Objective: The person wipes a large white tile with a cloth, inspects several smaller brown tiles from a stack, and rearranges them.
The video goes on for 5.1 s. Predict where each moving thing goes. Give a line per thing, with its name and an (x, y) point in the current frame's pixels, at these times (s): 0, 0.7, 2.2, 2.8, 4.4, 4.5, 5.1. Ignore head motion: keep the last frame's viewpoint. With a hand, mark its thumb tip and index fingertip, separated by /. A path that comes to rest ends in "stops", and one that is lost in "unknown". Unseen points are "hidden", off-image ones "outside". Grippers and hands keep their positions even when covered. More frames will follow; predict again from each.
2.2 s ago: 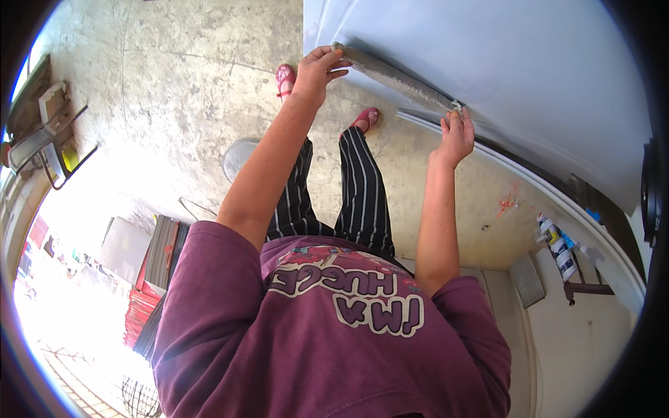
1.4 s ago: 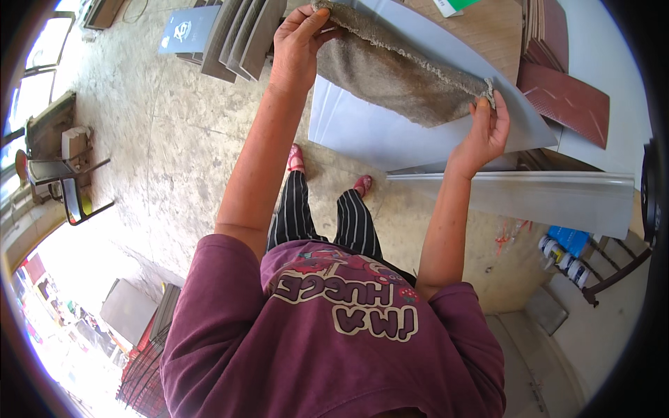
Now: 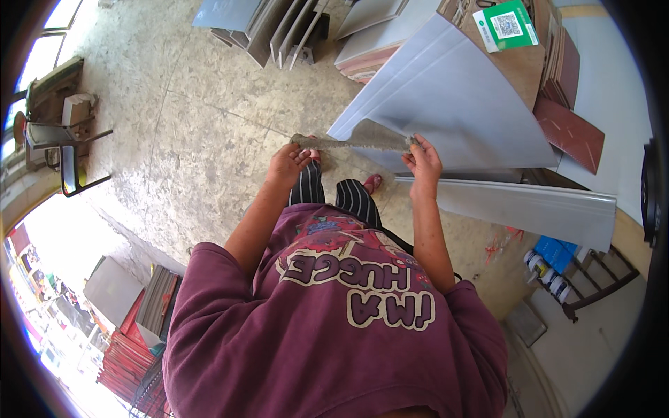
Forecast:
gray-brown frayed cloth: (361, 138) (359, 132) (278, 16) outside (254, 20) (253, 15) outside
left hand: (294, 144)/(298, 144) (288, 146)/(291, 144) (211, 15)/(215, 16) outside (192, 26)/(195, 29) (191, 19)/(195, 22) outside
right hand: (415, 145)/(417, 139) (429, 139)/(423, 138) (383, 15)/(386, 19) outside (321, 36)/(321, 43) (323, 27)/(322, 34) outside

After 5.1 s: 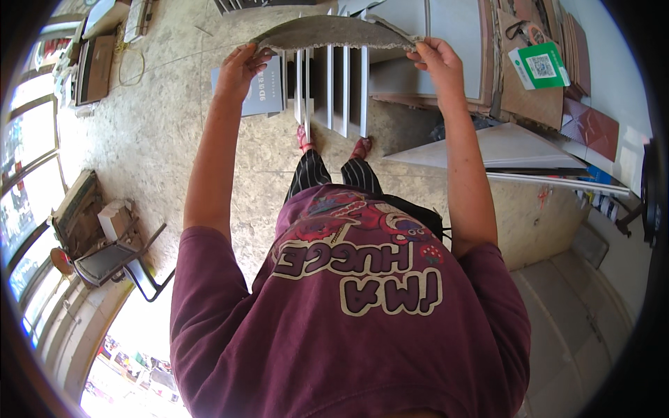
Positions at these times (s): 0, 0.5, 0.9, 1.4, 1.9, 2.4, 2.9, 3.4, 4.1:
gray-brown frayed cloth: (334, 32) (337, 94) (331, 142) (330, 81) (341, 79) (328, 129) (327, 61) (329, 136) (328, 98)
left hand: (248, 46)/(256, 47) (295, 132)/(297, 133) (280, 173)/(282, 175) (232, 72)/(238, 72) (290, 112)/(293, 114) (264, 148)/(267, 149) (253, 80)/(258, 81) (275, 154)/(278, 155) (279, 123)/(281, 124)
right hand: (420, 43)/(417, 42) (383, 139)/(384, 141) (386, 164)/(387, 166) (411, 70)/(406, 68) (391, 121)/(393, 122) (394, 126)/(394, 126) (405, 77)/(403, 74) (385, 139)/(386, 139) (398, 116)/(399, 113)

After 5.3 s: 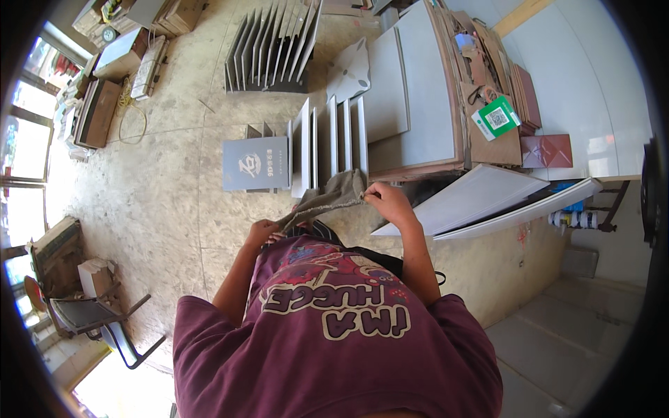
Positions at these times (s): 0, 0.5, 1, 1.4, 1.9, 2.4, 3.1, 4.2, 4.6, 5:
gray-brown frayed cloth: (330, 195) (313, 230) (266, 246) (204, 245) (181, 235) (170, 207) (136, 152) (184, 73) (197, 42) (204, 27)
left hand: (277, 225)/(279, 228) (276, 258)/(277, 258) (244, 260)/(245, 261) (187, 262)/(191, 262) (169, 244)/(173, 246) (160, 224)/(165, 226) (123, 179)/(127, 181) (155, 100)/(158, 103) (167, 64)/(169, 68) (175, 47)/(178, 51)
right hand: (368, 197)/(371, 195) (346, 225)/(349, 222) (289, 229)/(294, 224) (216, 238)/(221, 233) (188, 220)/(193, 215) (175, 190)/(181, 187) (142, 134)/(147, 133) (214, 48)/(220, 52) (223, 22)/(227, 26) (232, 8)/(236, 12)

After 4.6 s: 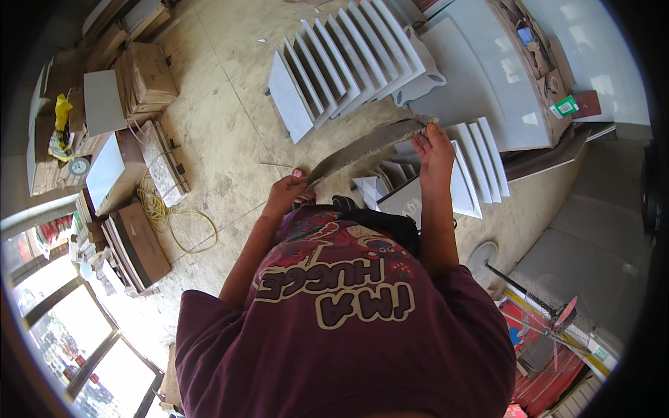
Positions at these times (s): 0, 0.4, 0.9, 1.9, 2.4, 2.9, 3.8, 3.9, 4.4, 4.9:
gray-brown frayed cloth: (366, 146) (356, 119) (376, 59) (398, 68) (409, 35) (382, 17) (368, 35) (355, 21) (332, 67) (345, 88)
left hand: (303, 184)/(306, 185) (294, 154)/(297, 156) (310, 82)/(312, 86) (362, 105)/(361, 110) (347, 46)/(350, 50) (339, 43)/(341, 48) (304, 47)/(307, 50) (290, 39)/(294, 41) (301, 96)/(301, 101) (287, 112)/(289, 116)
right hand: (433, 126)/(429, 126) (429, 99)/(425, 99) (429, 20)/(425, 23) (455, 78)/(451, 81) (461, 18)/(456, 20) (435, 20)/(431, 24) (423, 14)/(419, 16) (408, 6)/(405, 8) (375, 73)/(376, 75) (385, 52)/(382, 55)

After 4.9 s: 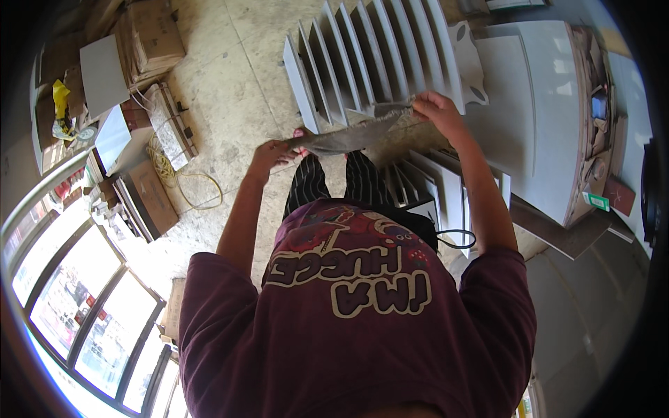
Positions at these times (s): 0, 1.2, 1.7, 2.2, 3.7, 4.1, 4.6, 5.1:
gray-brown frayed cloth: (353, 135) (357, 152) (317, 53) (370, 146) (375, 179) (378, 158) (337, 164) (231, 135)
left hand: (285, 145)/(288, 146) (278, 151)/(281, 153) (267, 100)/(274, 99) (302, 166)/(305, 169) (340, 183)/(336, 180) (335, 175)/(332, 174) (289, 165)/(288, 164) (192, 139)/(195, 140)
right hand: (416, 101)/(412, 101) (389, 116)/(387, 117) (379, 64)/(378, 65) (413, 128)/(412, 130) (434, 188)/(433, 189) (436, 184)/(436, 186) (398, 188)/(399, 189) (299, 154)/(301, 156)

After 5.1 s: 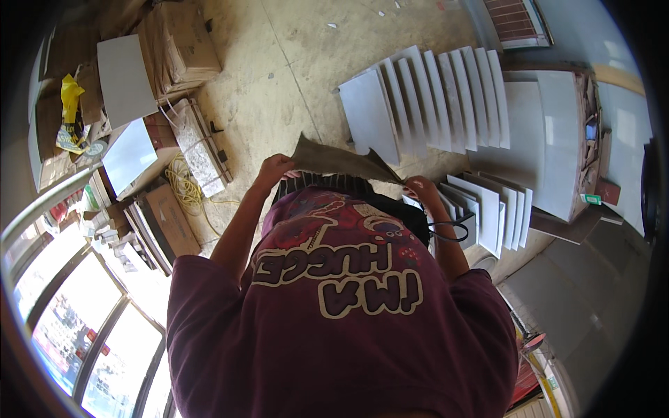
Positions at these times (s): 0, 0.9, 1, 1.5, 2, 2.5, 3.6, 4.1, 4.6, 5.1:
gray-brown frayed cloth: (341, 162) (353, 79) (353, 72) (349, 9) outside outside outside (545, 13) (561, 40) (572, 66)
left hand: (292, 162)/(292, 164) (285, 72)/(287, 73) (284, 65)/(285, 67) outside outside outside outside (547, 14)/(549, 17) (568, 37)/(568, 39) (586, 78)/(584, 79)
right hand: (409, 182)/(406, 183) (421, 102)/(417, 103) (420, 96)/(416, 97) (417, 47)/(412, 49) (454, 17)/(449, 19) outside outside (547, 15)/(548, 21) (556, 45)/(557, 51) (560, 65)/(563, 74)

